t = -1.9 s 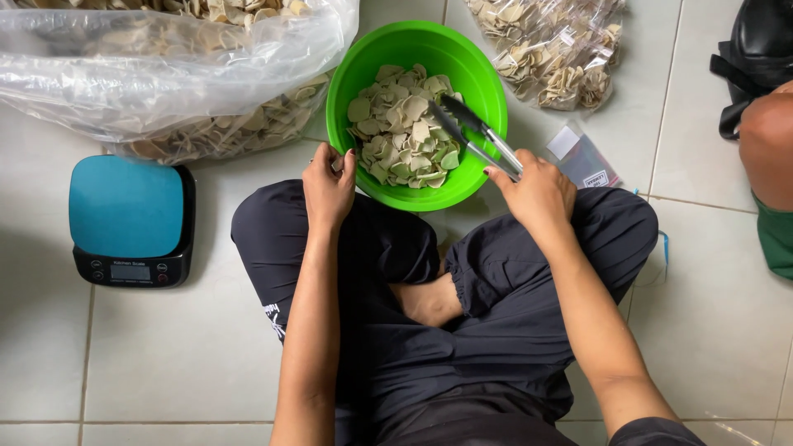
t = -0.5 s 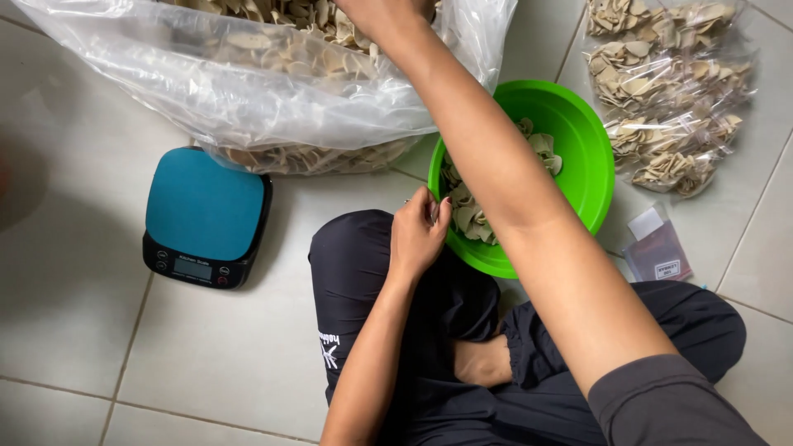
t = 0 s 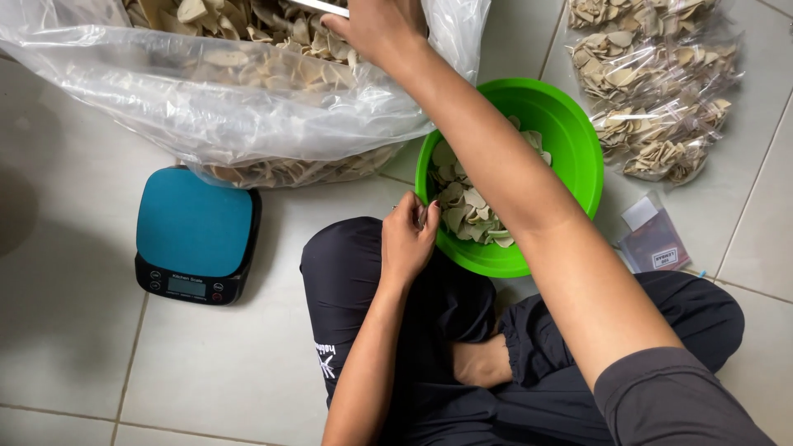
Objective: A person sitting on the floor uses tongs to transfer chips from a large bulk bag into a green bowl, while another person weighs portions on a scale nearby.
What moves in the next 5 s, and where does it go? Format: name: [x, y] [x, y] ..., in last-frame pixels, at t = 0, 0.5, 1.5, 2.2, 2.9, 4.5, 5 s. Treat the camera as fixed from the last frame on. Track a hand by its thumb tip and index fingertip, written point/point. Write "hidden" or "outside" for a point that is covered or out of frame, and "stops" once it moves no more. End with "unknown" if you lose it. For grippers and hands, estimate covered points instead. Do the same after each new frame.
metal tongs with black tips: hidden hidden [508, 92] [533, 214] [542, 221] [364, 36] [379, 44]

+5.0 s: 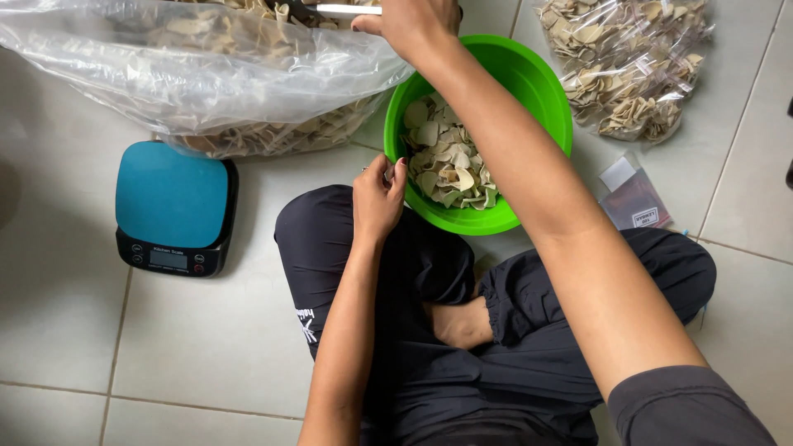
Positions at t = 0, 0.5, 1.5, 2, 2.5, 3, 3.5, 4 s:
metal tongs with black tips: [341, 10] [393, 32] [511, 83] [393, 37] outside outside outside outside
right hand: [354, 17]/[397, 6] [423, 30]/[463, 5] [511, 125]/[568, 77] unknown

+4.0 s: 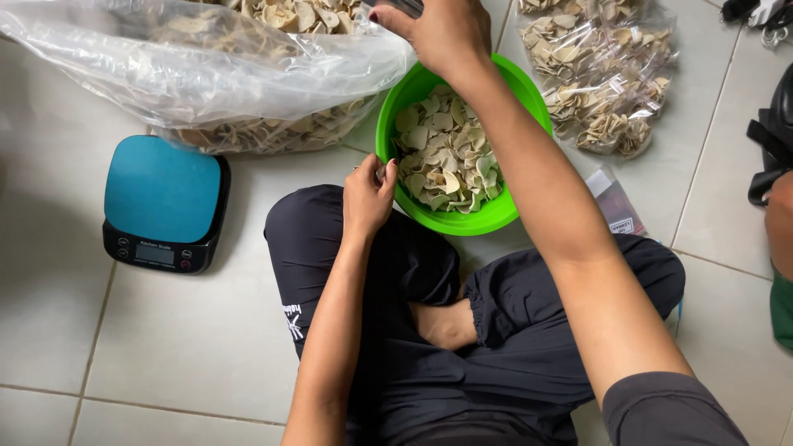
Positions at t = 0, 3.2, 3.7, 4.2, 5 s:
metal tongs with black tips: [399, 5] hidden hidden [321, 22] [381, 48]

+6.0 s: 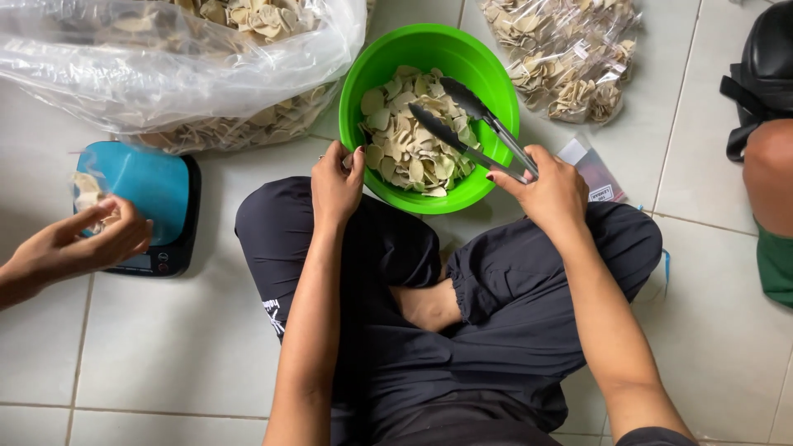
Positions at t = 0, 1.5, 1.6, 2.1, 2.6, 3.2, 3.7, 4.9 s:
metal tongs with black tips: [477, 135] hidden [292, 22] [270, 8] [313, 3] outside [422, 64] [465, 129]

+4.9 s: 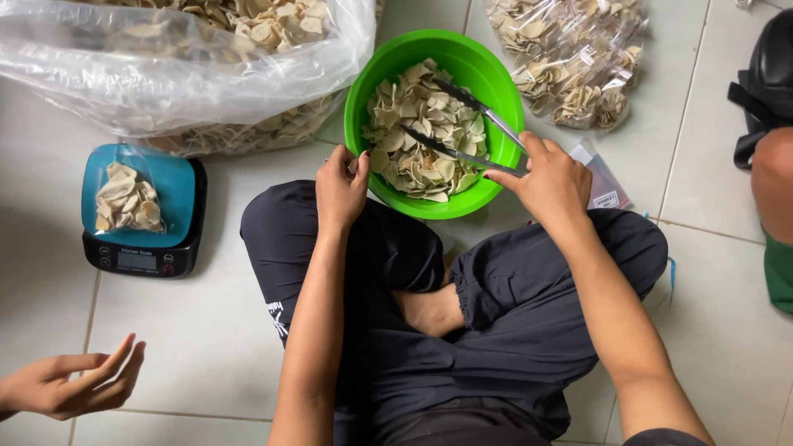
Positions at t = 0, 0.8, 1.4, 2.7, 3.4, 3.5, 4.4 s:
metal tongs with black tips: [471, 136] [346, 29] outside outside [382, 52] [424, 89] [471, 166]
bunch of beige chips: hidden hidden hidden hidden [343, 0] [385, 40] hidden
left hand: [365, 155]/[354, 173] [363, 156]/[346, 176] [357, 161]/[340, 183] [358, 159]/[341, 180] [360, 157]/[343, 177] [361, 156]/[345, 175] [361, 155]/[352, 171]
right hand: [487, 175]/[521, 140] [365, 39]/outside [237, 2]/outside [266, 8]/outside [415, 96]/[439, 89] [453, 131]/[472, 122] [487, 200]/[509, 187]

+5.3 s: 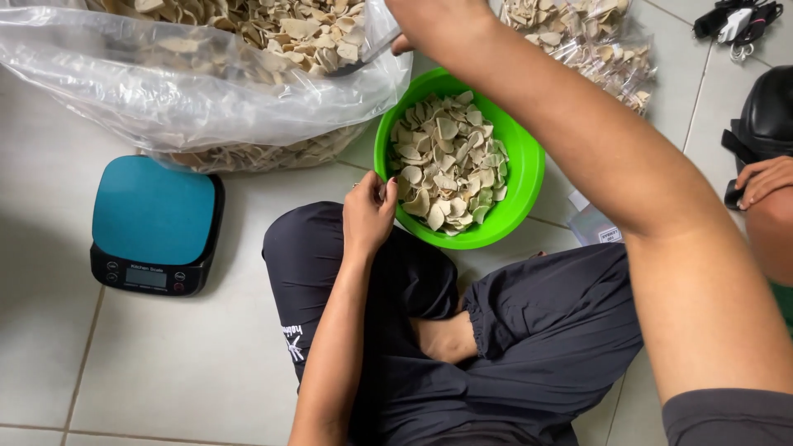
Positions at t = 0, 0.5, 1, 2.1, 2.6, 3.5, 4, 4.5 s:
metal tongs with black tips: [392, 113] [338, 70] [328, 53] [329, 44] [399, 64] [501, 189] [489, 198] [517, 160]

